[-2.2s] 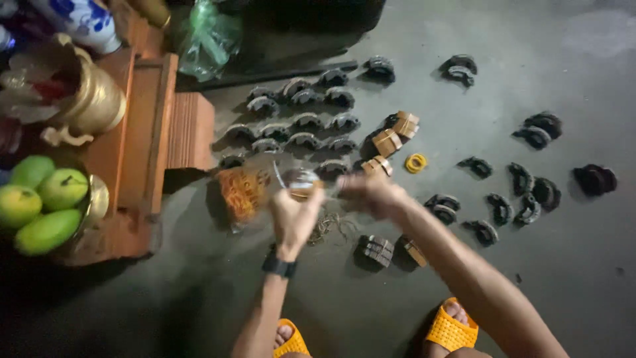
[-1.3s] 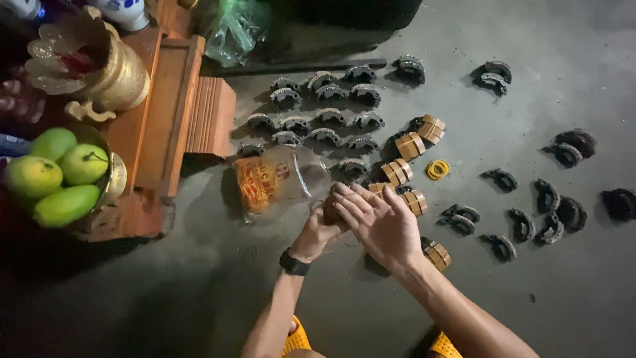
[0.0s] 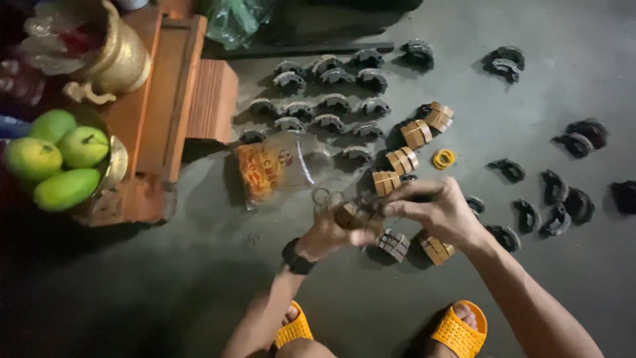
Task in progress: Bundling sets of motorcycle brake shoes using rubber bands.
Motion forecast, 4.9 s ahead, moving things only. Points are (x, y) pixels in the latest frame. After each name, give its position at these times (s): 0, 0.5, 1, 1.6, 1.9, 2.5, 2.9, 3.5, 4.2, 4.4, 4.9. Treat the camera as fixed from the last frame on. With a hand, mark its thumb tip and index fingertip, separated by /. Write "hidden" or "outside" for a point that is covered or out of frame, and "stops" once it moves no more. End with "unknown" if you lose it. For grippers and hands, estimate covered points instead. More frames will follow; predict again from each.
tan-lined brake shoe set: hidden (393, 243) (366, 189) (460, 197) (542, 178) stops
grey-lined brake shoe set: (506, 63) (506, 63) (506, 63) (506, 63) (506, 63) outside (457, 13) (530, 37) (491, 105) (496, 90) (456, 124)
thin rubber band: (366, 212) (345, 203) (327, 196) hidden hidden hidden hidden hidden hidden hidden hidden
left hand: (367, 223)/(365, 212) (380, 272)/(385, 266) (316, 192)/(330, 201) (342, 211)/(343, 204) (356, 213)/(349, 203) (328, 249)/(324, 241) (331, 239)/(328, 235) (405, 136)/(409, 149) (387, 164)/(394, 160) (385, 166)/(393, 163) (377, 164)/(387, 161)
right hand: (387, 210)/(381, 200) (351, 242)/(344, 236) (322, 211)/(328, 175) (420, 234)/(434, 208) (432, 224)/(445, 192) (419, 82)/(426, 39) (411, 97)/(429, 72) (416, 153)/(427, 138) (415, 166)/(411, 157) (427, 167)/(426, 144) (395, 180)/(396, 163)

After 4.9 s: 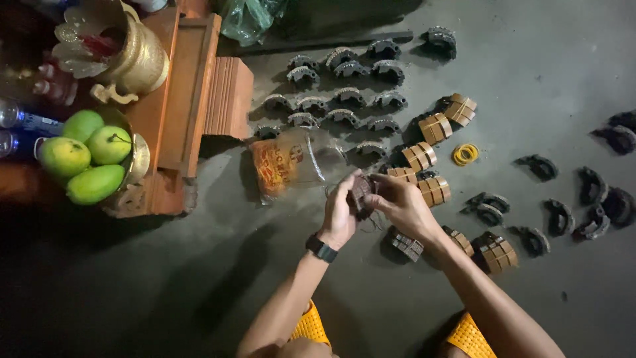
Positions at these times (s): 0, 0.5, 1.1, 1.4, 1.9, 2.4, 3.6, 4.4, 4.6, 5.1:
grey-lined brake shoe set: (362, 196) (363, 188) (377, 210) (357, 158) (310, 146) (311, 150) (289, 148) (305, 164) (315, 171) (314, 165)
left hand: (351, 178)/(363, 173) (377, 194)/(365, 169) (376, 244)/(397, 215) (372, 196)/(381, 172) (322, 160)/(325, 137) (316, 161)/(322, 145) (312, 155)/(315, 148) (326, 172)/(328, 161) (331, 184)/(338, 177) (334, 181)/(340, 175)
right hand: (368, 198)/(371, 177) (370, 209)/(375, 178) (398, 238)/(371, 217) (380, 194)/(348, 171) (353, 205)/(351, 180) (374, 164)/(370, 154) (360, 171)/(362, 167) (364, 172)/(358, 160) (359, 178)/(353, 171) (396, 163)/(386, 167)

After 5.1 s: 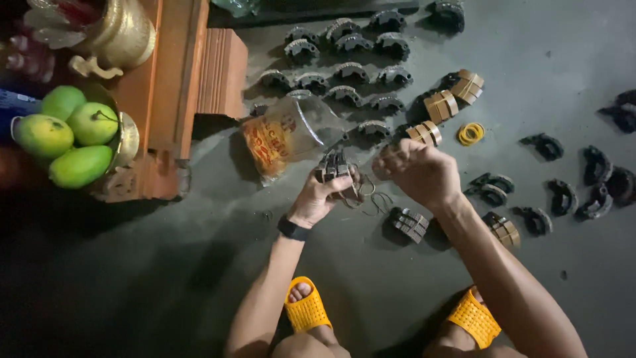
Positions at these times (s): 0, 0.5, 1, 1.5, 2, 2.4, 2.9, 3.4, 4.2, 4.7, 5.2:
grey-lined brake shoe set: (335, 170) (337, 172) (327, 177) (323, 180) (352, 183) (366, 187) (354, 180) (354, 183) (364, 190) (345, 177) (391, 226)
thin rubber band: hidden hidden hidden (368, 187) (376, 185) (387, 196) (393, 189) (391, 190) (377, 186) (381, 180) (370, 209)
left hand: (347, 180)/(352, 174) (352, 179)/(356, 168) (339, 180)/(344, 173) (336, 181)/(338, 174) (368, 195)/(370, 169) (386, 208)/(386, 192) (376, 192)/(372, 186) (376, 198)/(373, 192) (375, 210)/(383, 188) (364, 188)/(367, 177) (407, 257)/(410, 238)
right hand: (412, 161)/(401, 165) (379, 180)/(373, 167) (374, 211)/(370, 201) (370, 208)/(370, 199) (388, 190)/(389, 180) (393, 197)/(391, 189) (423, 186)/(412, 172) (424, 188)/(394, 179) (425, 187)/(370, 169) (425, 195)/(386, 180) (366, 200)/(365, 198)

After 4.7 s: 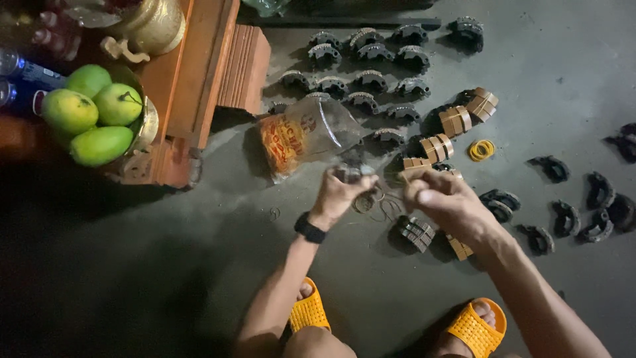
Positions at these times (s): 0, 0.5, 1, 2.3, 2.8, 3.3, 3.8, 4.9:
grey-lined brake shoe set: (353, 173) (403, 224) (364, 184) (356, 181) (376, 191) (418, 254) (380, 184) (376, 208)
thin rubber band: (390, 179) (378, 206) (384, 190) (382, 186) (373, 194) (395, 240) (368, 179) (371, 195)
left hand: (371, 185)/(374, 175) (409, 256)/(413, 238) (374, 195)/(371, 198) (357, 181)/(360, 175) (377, 197)/(377, 185) (401, 269)/(417, 248) (355, 190)/(364, 186) (362, 199)/(353, 186)
right hand: (436, 197)/(395, 180) (372, 197)/(371, 196) (385, 201)/(385, 203) (432, 190)/(404, 187) (385, 262)/(370, 207) (394, 208)/(391, 204) (385, 171)/(380, 158) (372, 228)/(375, 192)

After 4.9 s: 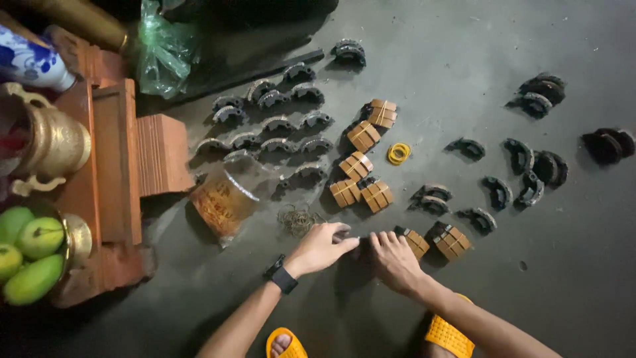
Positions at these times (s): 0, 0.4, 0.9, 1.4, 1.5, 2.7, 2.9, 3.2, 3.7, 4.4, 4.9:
dark grey brake shoe set: (349, 53) (349, 53) (344, 51) (333, 76) (310, 146) (344, 202) (356, 203) (320, 242) (291, 245) (286, 213) (304, 211)
left hand: (356, 243)/(348, 231) (328, 231)/(328, 206) (298, 282)/(297, 264) (288, 282)/(291, 274) (280, 253)/(278, 237) (307, 241)/(310, 233) (305, 233)/(311, 220) (304, 215)/(322, 218) (284, 217)/(308, 239) (287, 200)/(301, 202) (315, 209)/(321, 206)
right hand: (376, 269)/(374, 232) (376, 192)/(379, 173) (349, 78)/(344, 34) (321, 93)/(341, 79) (294, 159)/(308, 139) (325, 208)/(332, 201) (343, 210)/(350, 196) (335, 239)/(332, 214) (295, 253)/(286, 231) (354, 204)/(350, 201) (340, 211)/(332, 210)

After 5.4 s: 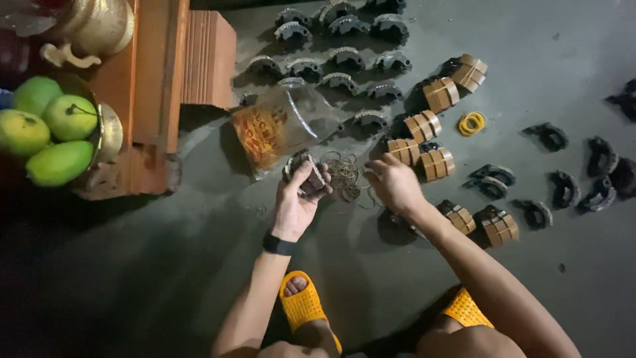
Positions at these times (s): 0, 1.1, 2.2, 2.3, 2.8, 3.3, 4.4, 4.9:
dark grey brake shoe set: (306, 174) (341, 171) (331, 166) (330, 166) (326, 175) (322, 175) (321, 174) (328, 176)
left hand: (304, 167)/(312, 162) (346, 167)/(353, 162) (338, 163)/(346, 160) (337, 164)/(345, 161) (335, 174)/(341, 170) (329, 174)/(334, 169) (329, 173)/(335, 168) (336, 176)/(341, 170)
right hand: (369, 175)/(368, 165) (400, 176)/(399, 167) (435, 158)/(436, 146) (447, 135)/(447, 126) (440, 134)/(446, 124) (396, 184)/(399, 182) (384, 158)/(383, 156) (396, 159)/(399, 163)

